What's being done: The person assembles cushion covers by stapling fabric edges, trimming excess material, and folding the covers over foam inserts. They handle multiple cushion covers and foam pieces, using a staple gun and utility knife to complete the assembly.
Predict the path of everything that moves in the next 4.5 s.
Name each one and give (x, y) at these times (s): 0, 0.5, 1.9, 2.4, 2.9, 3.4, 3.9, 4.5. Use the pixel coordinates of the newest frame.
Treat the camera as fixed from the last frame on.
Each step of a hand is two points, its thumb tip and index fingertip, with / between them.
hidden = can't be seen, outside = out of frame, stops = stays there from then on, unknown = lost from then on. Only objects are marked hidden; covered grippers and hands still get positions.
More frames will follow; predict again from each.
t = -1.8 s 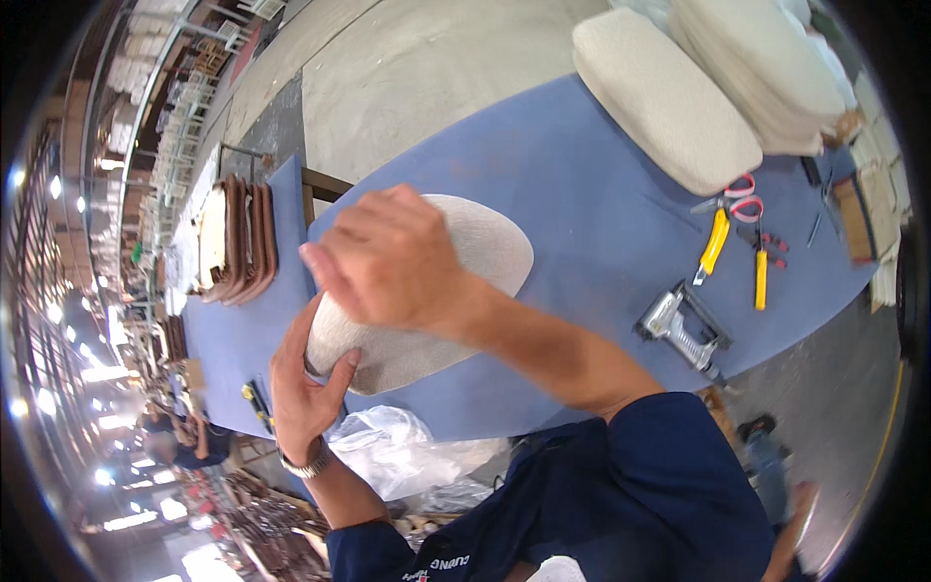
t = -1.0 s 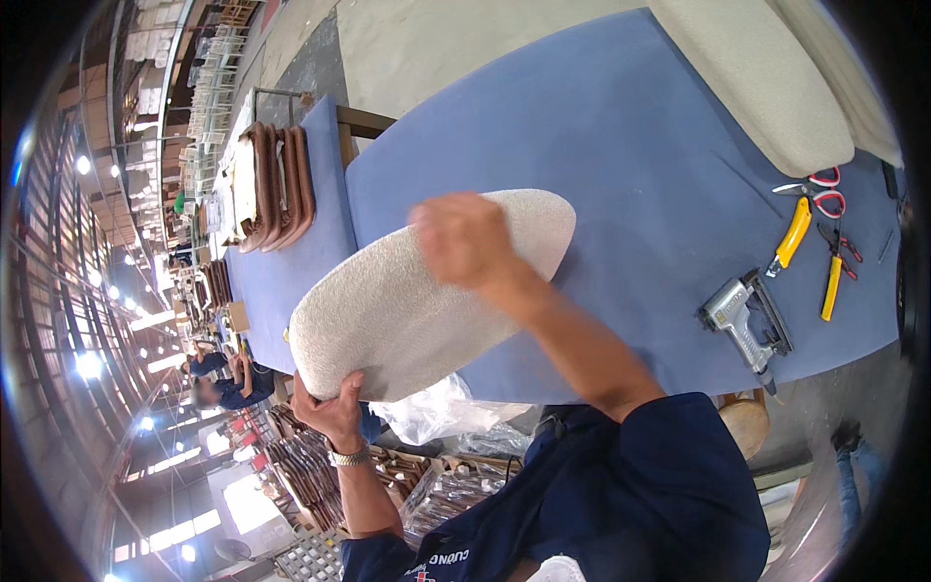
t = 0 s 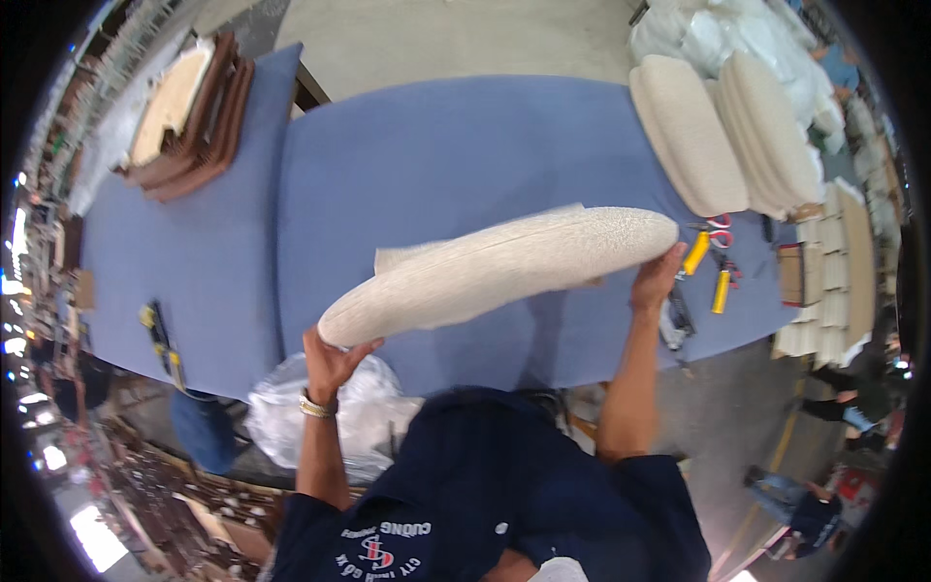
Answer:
beige fabric-covered cushion panel: (495, 269) (507, 303) (536, 321) (531, 298) (556, 262) (556, 252) (507, 244) (568, 299)
left hand: (376, 342)/(359, 314) (504, 342)/(483, 297) (545, 321)/(550, 281) (528, 269)/(534, 245) (550, 287)/(540, 258) (533, 259)/(543, 251) (467, 226)/(456, 191) (573, 232)/(570, 230)
right hand: (683, 243)/(653, 226) (635, 250)/(617, 253) (634, 259)/(603, 258) (609, 242)/(597, 213) (582, 273)/(576, 253) (576, 305)/(556, 286) (624, 266)/(628, 249) (627, 212)/(639, 197)

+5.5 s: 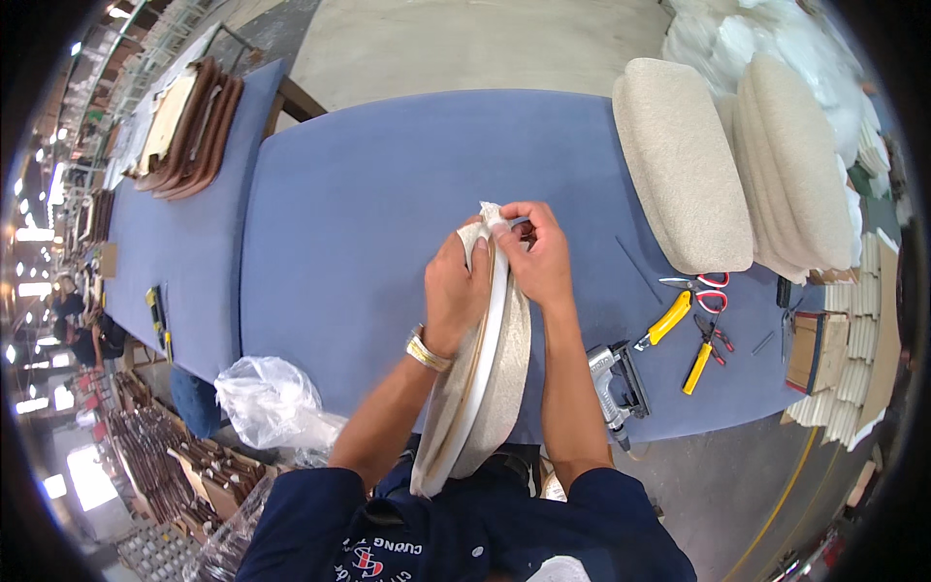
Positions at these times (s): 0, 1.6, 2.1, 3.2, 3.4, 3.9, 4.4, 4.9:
beige fabric-covered cushion panel: (477, 356) (474, 333) (466, 319) (487, 325) (493, 324) (493, 311) (499, 304) (500, 302)
left hand: (484, 246)/(481, 230) (473, 256)/(473, 230) (459, 262)/(461, 230) (496, 243)/(494, 213) (508, 259)/(516, 227) (483, 213)/(518, 212) (520, 207)/(545, 218) (517, 215)/(525, 212)
right hand: (501, 223)/(506, 219) (521, 244)/(513, 248) (483, 227)/(485, 219) (513, 215)/(505, 215) (540, 233)/(529, 237) (532, 252)/(524, 253) (530, 246)/(527, 246) (534, 250)/(529, 255)

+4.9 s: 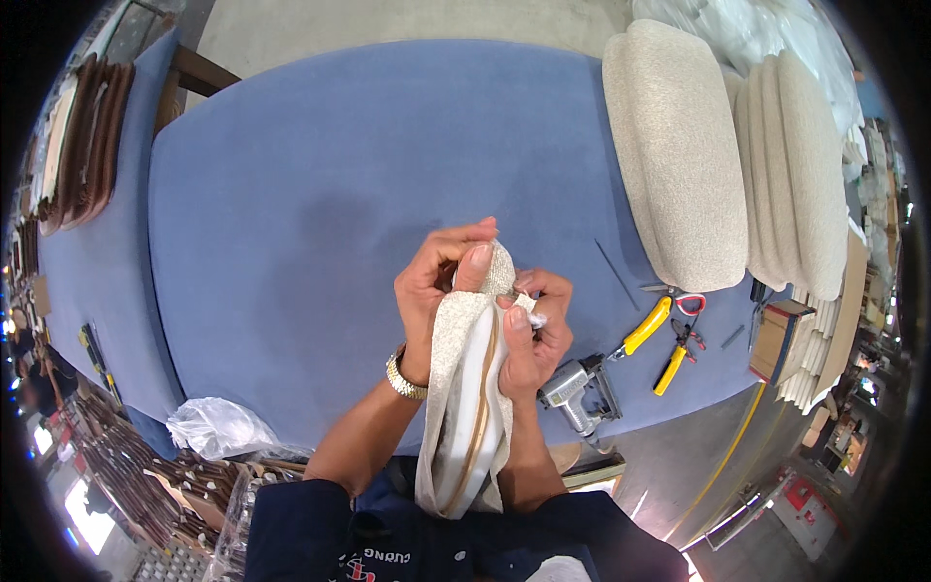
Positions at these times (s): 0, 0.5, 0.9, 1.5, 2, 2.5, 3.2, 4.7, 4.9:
beige fabric-covered cushion panel: (470, 381) (482, 381) (480, 379) (493, 386) (481, 384) (488, 380) (493, 368) (470, 359) (468, 358)
silver pneumatic staple gun: (580, 396) (580, 396) (580, 396) (574, 390) (598, 378) (613, 364) (605, 348) (572, 333) (572, 335)
left hand: (486, 250)/(496, 243) (496, 297)/(497, 247) (486, 288)/(493, 246) (489, 296)/(500, 244) (523, 304)/(534, 253) (534, 315)/(544, 254) (523, 311)/(548, 252) (567, 215)/(536, 270) (565, 235)/(528, 272)
right hand: (512, 309)/(501, 306) (505, 322)/(506, 325) (519, 332)/(522, 318) (560, 405)/(591, 365) (581, 400)/(613, 350) (596, 389)/(595, 301) (601, 402)/(573, 289) (575, 385)/(536, 277) (580, 375)/(536, 275)

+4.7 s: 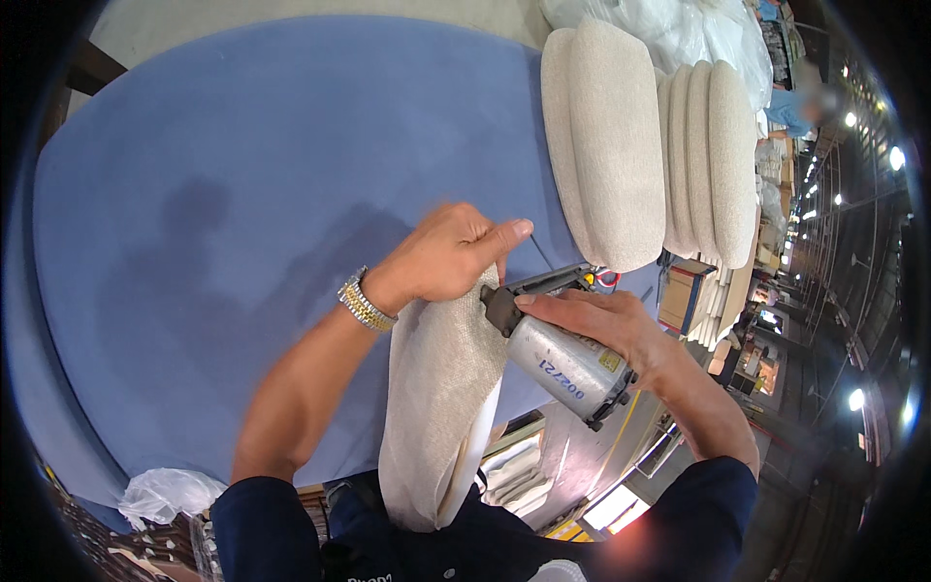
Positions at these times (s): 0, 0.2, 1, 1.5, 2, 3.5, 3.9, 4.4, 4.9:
beige fabric-covered cushion panel: (444, 381) (439, 380) (449, 382) (445, 381) (453, 377) (452, 396) (450, 388) (466, 414) (464, 400)
silver pneumatic staple gun: (560, 349) (562, 352) (565, 350) (575, 358) (589, 371) (556, 342) (590, 379) (710, 477) (710, 477)
left hand: (532, 228)/(489, 278) (526, 246)/(481, 281) (550, 219)/(532, 270) (558, 226)/(507, 289) (569, 223)/(515, 285) (556, 204)/(500, 263) (507, 172)/(477, 245) (485, 294)/(488, 225) (445, 263)/(433, 252)
right hand: (561, 390)/(518, 299) (564, 380)/(519, 299) (568, 403)/(522, 288) (560, 385)/(516, 287) (564, 364)/(531, 293) (556, 368)/(531, 277) (541, 372)/(560, 322) (499, 287)/(502, 242) (501, 270)/(501, 248)

